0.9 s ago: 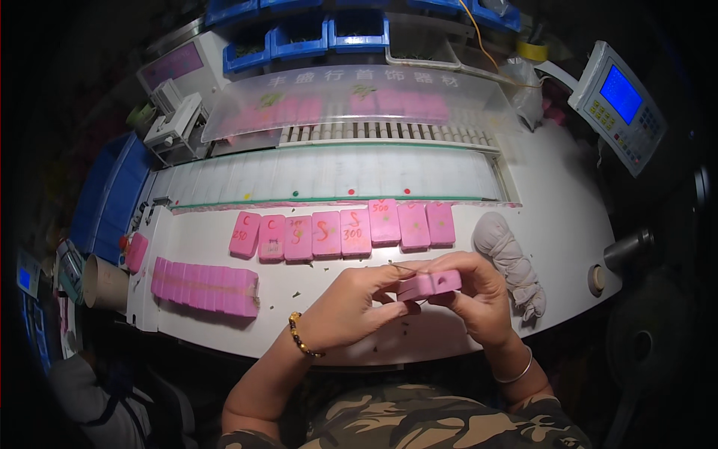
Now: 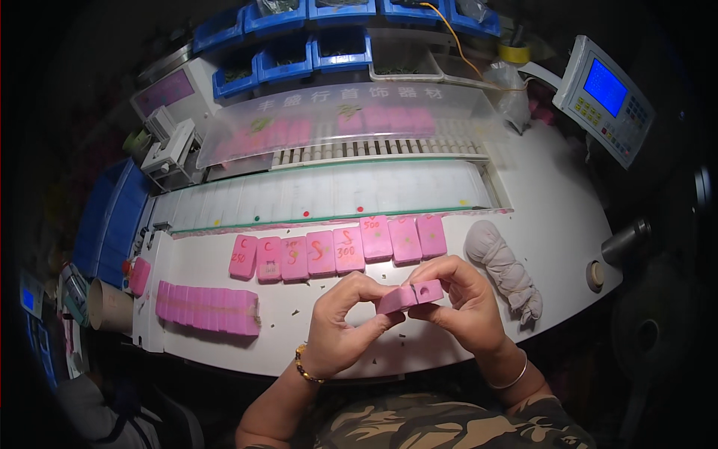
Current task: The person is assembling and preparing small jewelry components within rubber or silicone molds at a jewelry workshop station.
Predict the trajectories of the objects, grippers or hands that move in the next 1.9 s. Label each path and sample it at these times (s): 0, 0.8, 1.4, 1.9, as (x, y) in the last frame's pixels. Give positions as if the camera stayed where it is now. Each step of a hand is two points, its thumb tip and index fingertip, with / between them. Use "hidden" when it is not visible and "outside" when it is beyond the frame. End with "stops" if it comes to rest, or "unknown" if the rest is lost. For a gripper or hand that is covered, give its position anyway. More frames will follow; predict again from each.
pink silicone mold: (409, 296) (272, 186) (232, 189) (244, 188)
left hand: (391, 312)/(391, 294) (280, 200)/(263, 191) (239, 199)/(223, 194) (347, 292)/(344, 275)
right hand: (413, 314)/(416, 282) (498, 231)/(504, 186) (580, 168)/(589, 151) (589, 161)/(595, 149)

